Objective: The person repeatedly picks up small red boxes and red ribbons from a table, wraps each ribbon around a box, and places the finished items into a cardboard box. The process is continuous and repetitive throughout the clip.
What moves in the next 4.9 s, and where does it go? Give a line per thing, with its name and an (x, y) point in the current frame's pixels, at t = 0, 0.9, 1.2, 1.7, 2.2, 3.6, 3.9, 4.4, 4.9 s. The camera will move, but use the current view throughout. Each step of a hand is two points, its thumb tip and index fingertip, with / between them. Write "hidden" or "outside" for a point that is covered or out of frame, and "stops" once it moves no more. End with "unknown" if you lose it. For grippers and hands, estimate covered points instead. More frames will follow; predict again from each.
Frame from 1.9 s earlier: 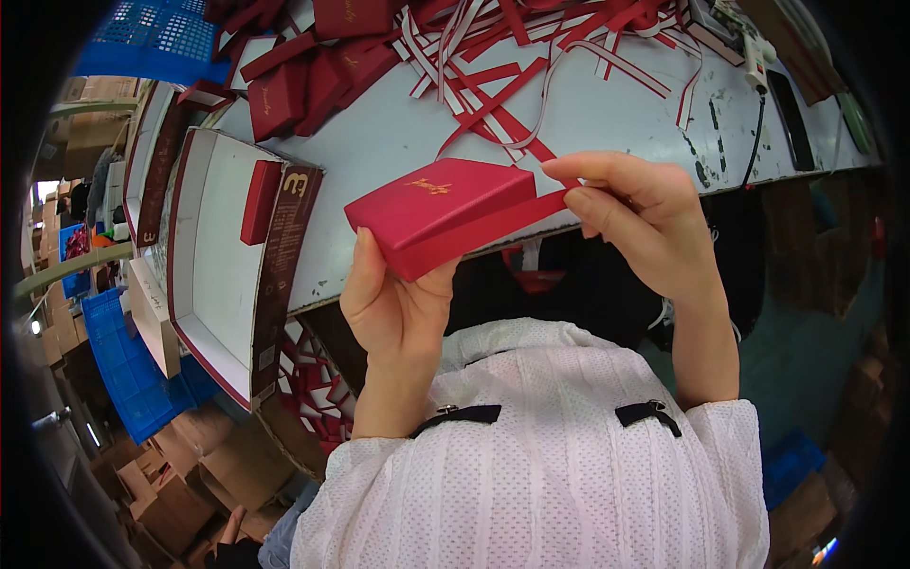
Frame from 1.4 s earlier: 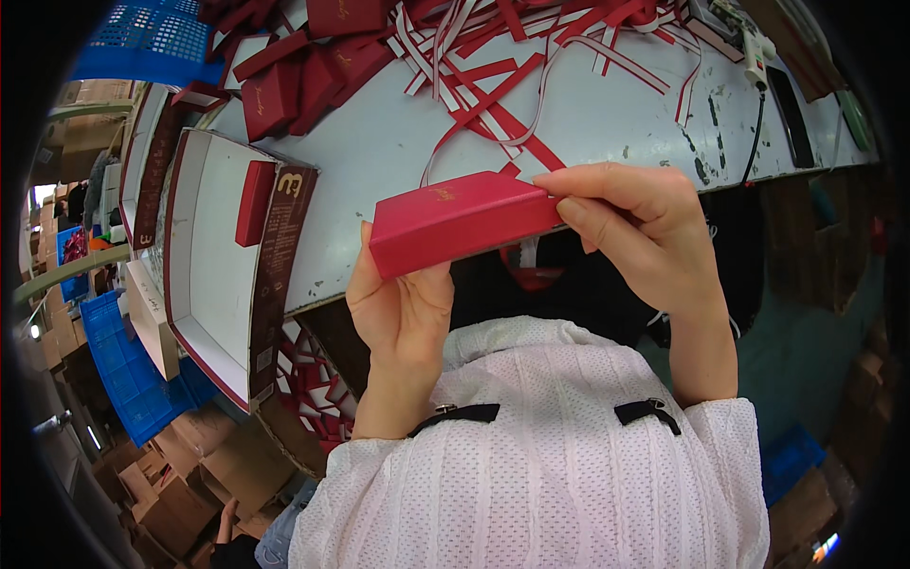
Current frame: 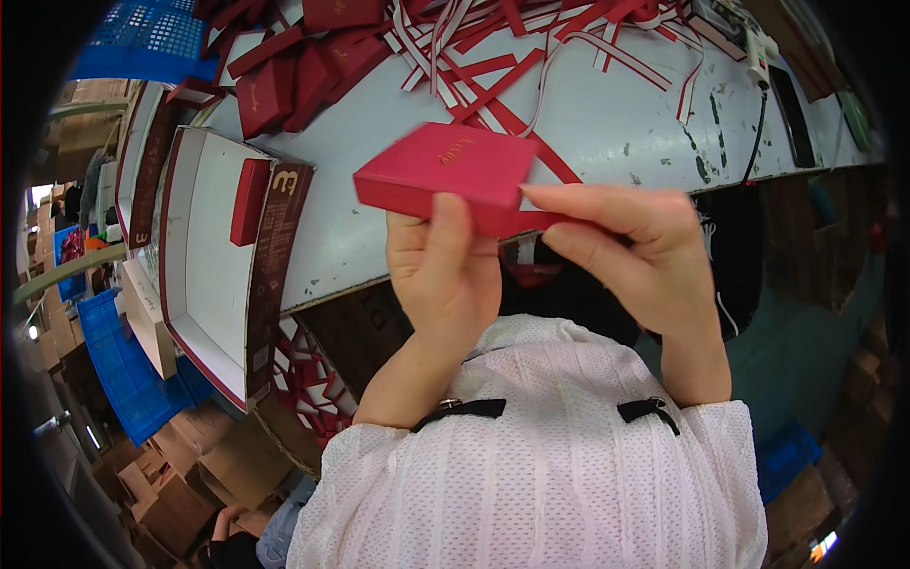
red jewelry box lid: (445, 174) (428, 173) (464, 181) (448, 194) (493, 222) (251, 199) (238, 199) stops
red ribbon strip: (519, 222) (487, 229) (493, 211) (528, 204) (537, 233) (258, 195) hidden hidden hidden
red ribbon strip: (456, 122) (456, 122) (456, 122) (456, 122) (456, 122) (399, 191) (400, 190) (509, 226) (546, 193)
left hand: (413, 206)/(445, 162) (417, 231)/(431, 175) (362, 194)/(397, 168) (360, 202)/(395, 174) (441, 199)/(498, 173) (222, 207)/(239, 199) (368, 227)/(353, 190) (484, 221)/(501, 210) (525, 212)/(536, 210)
right hand: (565, 226)/(548, 197) (548, 240)/(528, 207) (584, 185)/(572, 161) (611, 197)/(614, 129) (555, 234)/(570, 197) (474, 220)/(463, 194) (474, 223)/(471, 216) (564, 281)/(566, 275) (603, 230)/(604, 203)

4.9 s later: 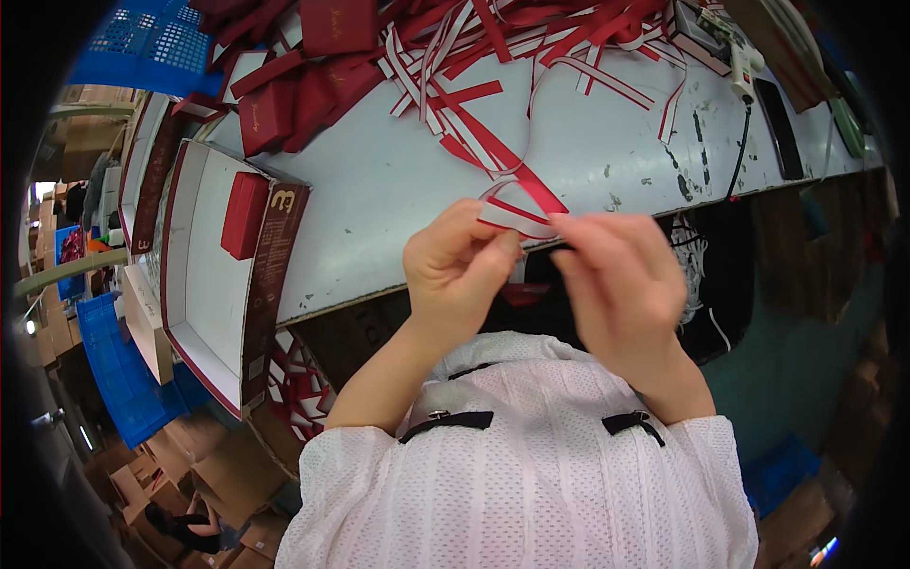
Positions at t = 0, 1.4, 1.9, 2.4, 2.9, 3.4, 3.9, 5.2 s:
red jewelry box lid: (266, 115) (266, 115) (275, 102) (491, 163) (529, 246) (486, 216) (483, 214) (462, 184)
red ribbon strip: (515, 218) (592, 278) (766, 373) (613, 156) (674, 172) (531, 270) (535, 264) (512, 240)
left hand: (503, 234)/(513, 232) (554, 332)/(574, 288) (302, 90)/(251, 87) (508, 228)/(427, 78) (467, 233)/(496, 204) (431, 217)/(500, 201) (493, 240)/(507, 210) (420, 203)/(448, 173)
right hand: (576, 250)/(575, 226) (590, 285)/(594, 255) (774, 364)/(730, 391) (545, 236)/(589, 204) (629, 206)/(641, 192) (545, 285)/(580, 305) (550, 287)/(575, 302) (551, 246)/(538, 222)

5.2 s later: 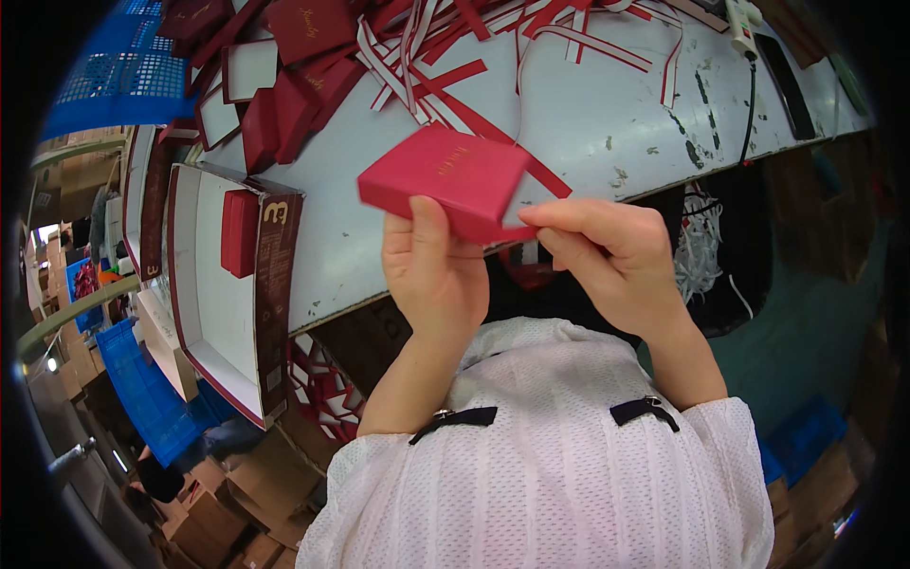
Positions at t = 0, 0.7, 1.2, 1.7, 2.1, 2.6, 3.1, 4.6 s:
red jewelry box lid: (445, 179) (466, 196) (481, 191) (478, 204) (495, 226) (480, 258) (287, 290) (225, 234)
red ribbon strip: (505, 233) (491, 213) (511, 219) (561, 230) (539, 237) (488, 262) (320, 307) hidden
red ribbon strip: hidden hidden hidden (462, 134) (462, 134) (462, 134) (476, 135) (550, 226)
left hand: (402, 206)/(429, 169) (367, 214)/(404, 181) (383, 203)/(414, 180) (395, 210)/(425, 188) (440, 200)/(493, 174) (494, 279)/(443, 197) (252, 323)/(255, 309) (543, 236)/(551, 240)
right hand: (550, 234)/(533, 210) (563, 205)/(556, 179) (588, 195)/(586, 172) (623, 207)/(626, 172) (556, 243)/(572, 197) (509, 277)/(498, 237) (519, 157)/(509, 134) (577, 237)/(575, 221)

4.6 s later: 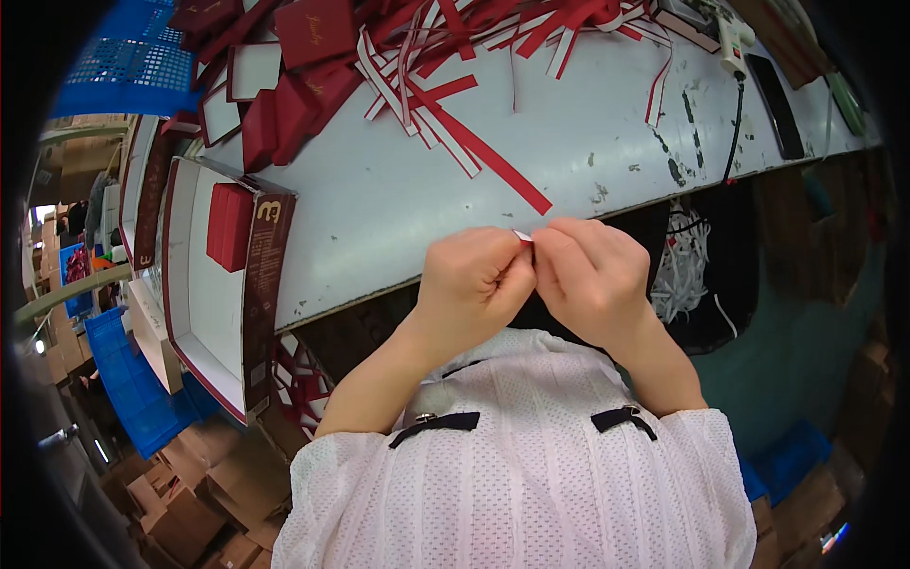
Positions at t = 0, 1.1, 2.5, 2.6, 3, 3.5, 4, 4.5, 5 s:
red jewelry box lid: (296, 114) (296, 114) (442, 214) (454, 222) (452, 229) (440, 216) (440, 220) (445, 205) (450, 216)
red ribbon strip: (523, 238) (594, 275) (501, 290) (490, 279) (491, 277) (499, 259) (478, 245) (491, 239) (473, 238)
left hand: (517, 247)/(526, 252) (399, 223)/(399, 169) (409, 232)/(454, 208) (410, 239)/(474, 225) (433, 272)/(470, 245) (438, 232)/(454, 199) (347, 231)/(378, 201) (379, 214)/(420, 182) (356, 232)/(400, 187)
right hand: (551, 249)/(548, 233) (591, 280)/(585, 261) (528, 295)/(541, 309) (528, 293)/(556, 310) (533, 292)/(557, 314) (530, 277)/(549, 291) (562, 219)/(546, 194) (563, 231)/(552, 205) (550, 228)/(534, 203)

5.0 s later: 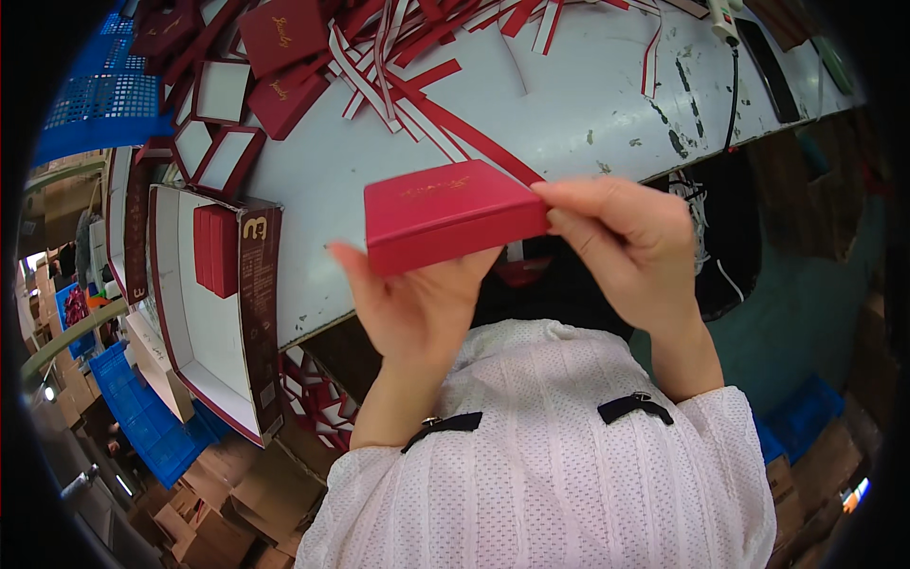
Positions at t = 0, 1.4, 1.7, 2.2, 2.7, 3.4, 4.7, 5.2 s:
red jewelry box lid: (455, 213) (458, 217) (450, 217) (453, 205) (470, 227) (492, 245) (196, 247) (196, 247)
red ribbon strip: (483, 236) (488, 249) (532, 220) (522, 266) (511, 237) (470, 256) hidden hidden
red ribbon strip: (476, 141) (476, 141) (476, 141) (476, 141) (476, 141) (476, 141) (501, 204) (505, 241)
left hand: (352, 241)/(396, 187) (365, 238)/(409, 203) (366, 231)/(398, 205) (404, 227)/(428, 201) (426, 224)/(469, 200) (380, 239)/(413, 211) (491, 217)/(495, 190) (455, 218)/(474, 212)
right hand: (564, 217)/(545, 191) (559, 200)/(560, 172) (602, 202)/(609, 147) (573, 279)/(588, 245) (521, 239)/(541, 236) (506, 230)/(522, 256) (540, 213)/(542, 208) (564, 273)/(570, 285)

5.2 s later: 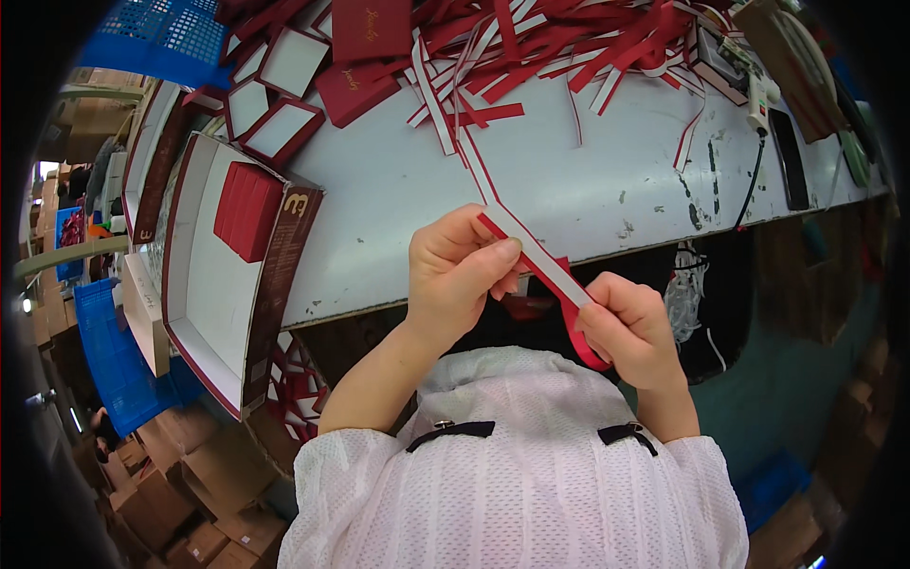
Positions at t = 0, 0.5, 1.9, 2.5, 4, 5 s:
red jewelry box lid: (280, 131) (280, 131) (279, 129) (466, 197) (471, 245) (506, 226)
red ribbon strip: (547, 270) (540, 263) (720, 311) (620, 218) (559, 295) (576, 282)
left hand: (504, 242)/(522, 241) (528, 276)/(527, 278) (323, 125)/(307, 103) (367, 193)/(417, 173) (441, 262)/(466, 228) (481, 215)/(518, 207)
right hand: (582, 309)/(585, 320) (559, 282)/(565, 275) (788, 325)/(753, 324) (605, 252)/(594, 256) (605, 290)/(601, 282) (582, 297)/(605, 256)

